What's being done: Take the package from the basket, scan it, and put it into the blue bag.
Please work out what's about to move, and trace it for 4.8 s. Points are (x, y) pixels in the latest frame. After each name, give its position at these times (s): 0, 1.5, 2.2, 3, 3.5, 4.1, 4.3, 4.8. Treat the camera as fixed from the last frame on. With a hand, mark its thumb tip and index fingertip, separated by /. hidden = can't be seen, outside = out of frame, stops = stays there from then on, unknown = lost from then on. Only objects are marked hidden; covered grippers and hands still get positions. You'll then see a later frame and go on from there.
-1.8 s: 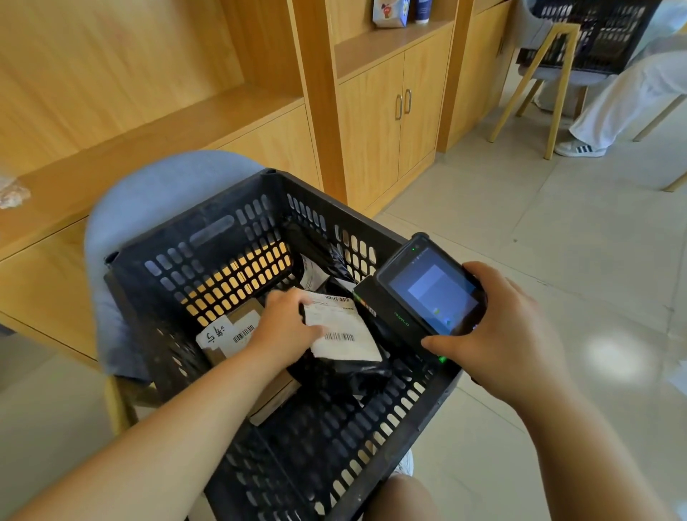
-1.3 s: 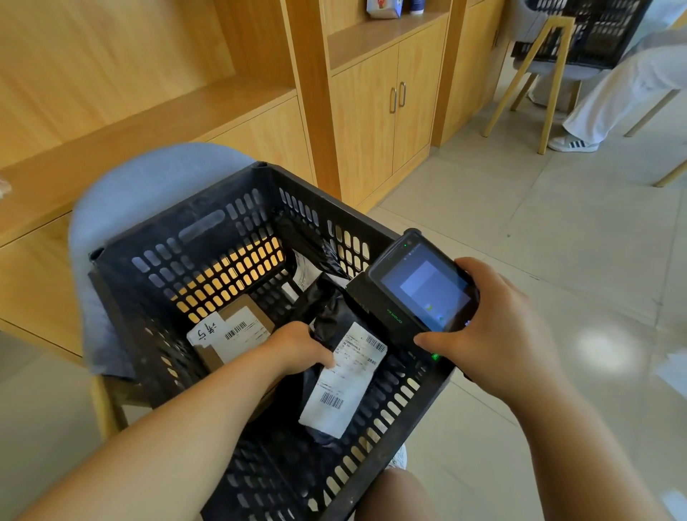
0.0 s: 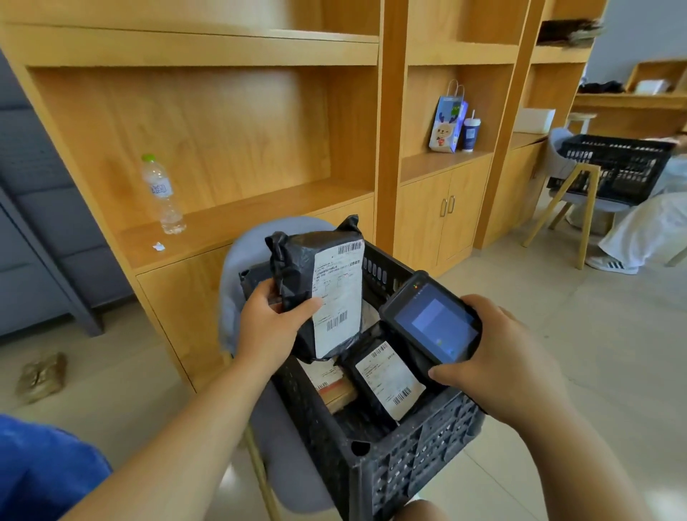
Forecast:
black handheld terminal: (435, 320) (376, 315) (455, 303) (456, 310) (441, 330) (434, 337) (415, 331) (205, 368)
black plastic parcel with white label: (384, 378) (384, 378) (390, 371) (385, 364) (342, 300) (319, 291) (298, 289) (56, 452)
left hand: (319, 298)/(299, 281) (267, 339)/(258, 341) (377, 361)/(358, 327) (374, 345)/(362, 341) (316, 307)/(308, 293) (293, 305)/(282, 294) (276, 304)/(263, 296) (29, 488)/outside
right hand: (432, 369)/(456, 301) (371, 366)/(394, 290) (450, 337)/(471, 289) (451, 345)/(474, 294) (438, 370)/(461, 308) (434, 376)/(457, 311) (411, 373)/(438, 305) (209, 429)/(223, 339)

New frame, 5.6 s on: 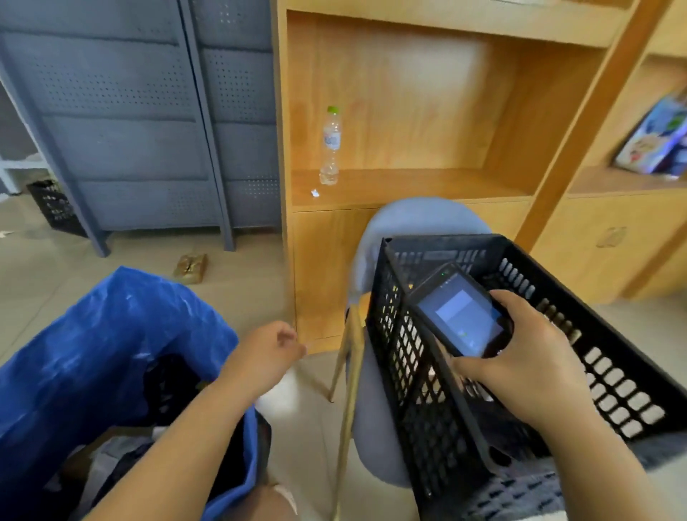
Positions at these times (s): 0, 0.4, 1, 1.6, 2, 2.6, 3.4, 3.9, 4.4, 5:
black handheld terminal: (459, 314) (605, 338) (666, 347) (654, 346) (670, 351) (677, 375) (566, 320) (367, 333) (459, 351) outside
flat black plastic mailer with white label: (515, 338) (515, 338) (514, 336) (507, 331) (511, 287) (527, 308) (432, 264) (167, 401) hidden hidden
left hand: (310, 341)/(301, 336) (485, 309)/(475, 303) (502, 329)/(537, 319) (495, 314)/(508, 305) (507, 275)/(492, 261) (523, 284)/(508, 262) (414, 247)/(397, 220) (160, 374)/(140, 352) (280, 357)/(270, 359) (529, 334)/(518, 330)
right hand: (448, 364)/(487, 288) (583, 381)/(639, 326) (653, 383)/outside (640, 378)/(684, 338) (648, 390)/outside (667, 424)/outside (556, 379)/(600, 291) (374, 401)/(388, 307) (457, 414)/(480, 321) (679, 423)/outside

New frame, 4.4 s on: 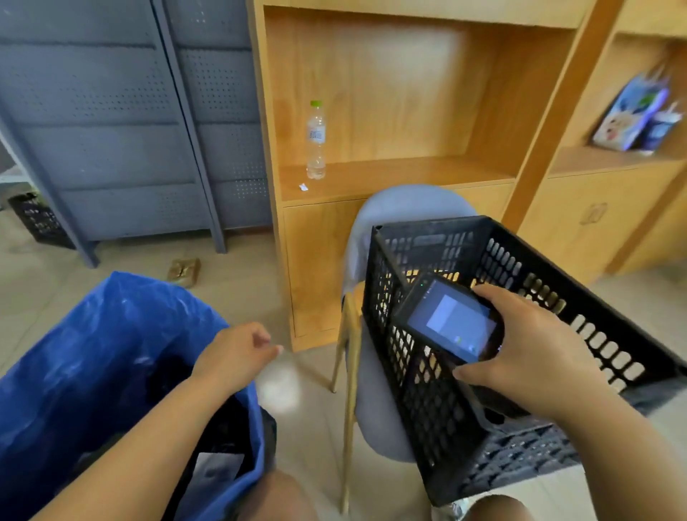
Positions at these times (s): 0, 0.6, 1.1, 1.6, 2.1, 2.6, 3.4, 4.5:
black handheld terminal: (450, 319) (659, 323) (667, 331) (667, 341) (649, 339) (590, 337) (517, 302) (438, 315)
black box with green stripe: (544, 385) (544, 385) (556, 392) (533, 391) (506, 311) (459, 252) (392, 245) hidden
left hand: (281, 343)/(271, 346) (516, 304)/(506, 302) (552, 356)/(551, 333) (537, 353)/(516, 326) (500, 303)/(472, 275) (443, 255)/(440, 235) (366, 255)/(348, 231) (267, 366)/(254, 366)
right hand: (451, 376)/(468, 290) (652, 370)/outside (663, 368)/outside (661, 376)/outside (642, 378)/(682, 323) (589, 377)/(618, 321) (513, 353)/(541, 282) (438, 368)/(451, 286)

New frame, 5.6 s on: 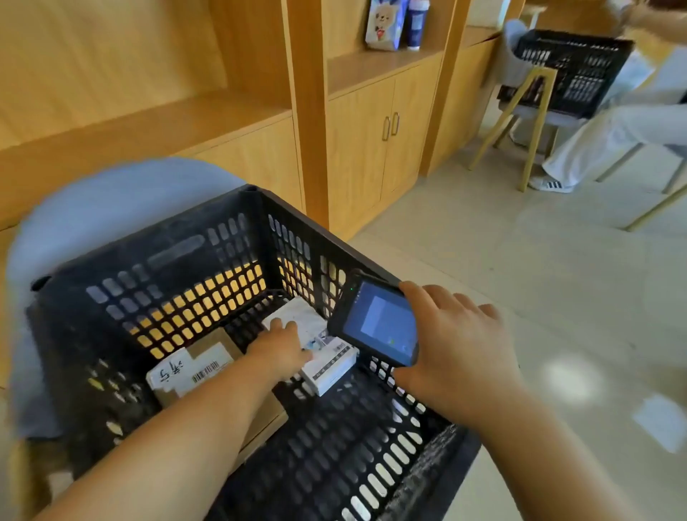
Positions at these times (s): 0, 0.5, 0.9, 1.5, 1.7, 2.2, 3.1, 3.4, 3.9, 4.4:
black handheld terminal: (378, 320) (379, 318) (383, 316) (417, 334) (421, 339) (424, 361) outside outside outside hidden
small white box: (311, 344) (316, 348) (332, 354) (309, 365) (296, 378) (314, 412) outside outside hidden hidden
left hand: (314, 348)/(292, 325) (313, 362)/(270, 314) (305, 343)/(280, 306) (290, 369)/(312, 329) (298, 351)/(298, 351) (289, 407)/(282, 386) (73, 464)/outside outside outside unknown
right hand: (393, 356)/(395, 276) (401, 377)/(406, 301) (393, 368)/(405, 290) (413, 400)/(446, 306) (418, 405)/(451, 310) (421, 430)/(457, 323) outside/(409, 480) outside/(387, 503) outside unknown

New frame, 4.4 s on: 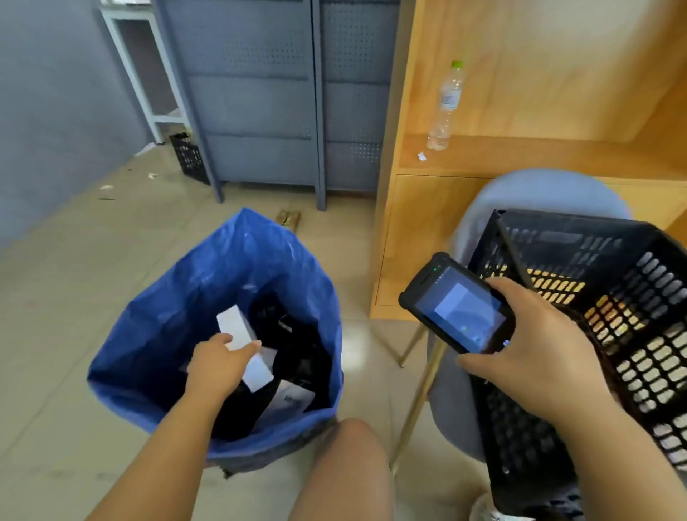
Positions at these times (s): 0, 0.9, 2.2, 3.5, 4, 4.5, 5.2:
black handheld terminal: (458, 306) outside outside outside outside outside (413, 309)
small white box: (245, 347) (266, 336) stops
brown cardboard box: (534, 348) (534, 348) (516, 340) (650, 244) (628, 227) (573, 208) (253, 357)
left hand: (255, 341)/(236, 339) (537, 257)/(530, 253) (522, 341)/(551, 346) (617, 246)/(585, 231) (598, 234)/(557, 217) (520, 215)/(505, 198) (236, 332)/(228, 338)
right hand: (459, 363)/(483, 282) outside outside outside outside outside (420, 364)/(430, 283)

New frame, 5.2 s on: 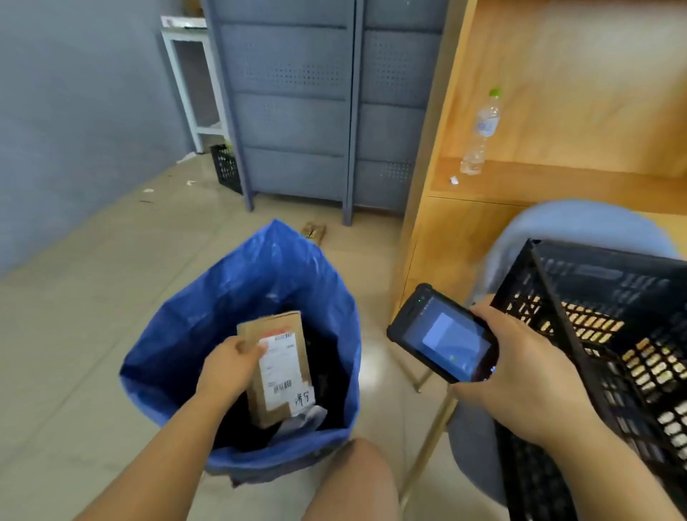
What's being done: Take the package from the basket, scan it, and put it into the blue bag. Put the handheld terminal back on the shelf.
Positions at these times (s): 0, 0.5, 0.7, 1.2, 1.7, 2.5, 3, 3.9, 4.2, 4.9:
black handheld terminal: (444, 336) (586, 352) outside outside outside outside hidden outside outside outside
brown cardboard box: (276, 367) (247, 337) (247, 337) (247, 337) (247, 337) hidden hidden hidden hidden hidden
left hand: (263, 342)/(254, 347) (376, 350)/(369, 346) (446, 338)/(437, 334) (559, 303)/(546, 294) (669, 248)/(643, 245) outside outside outside outside outside
right hand: (449, 394)/(463, 311) (586, 410)/(610, 325) outside outside outside outside unknown

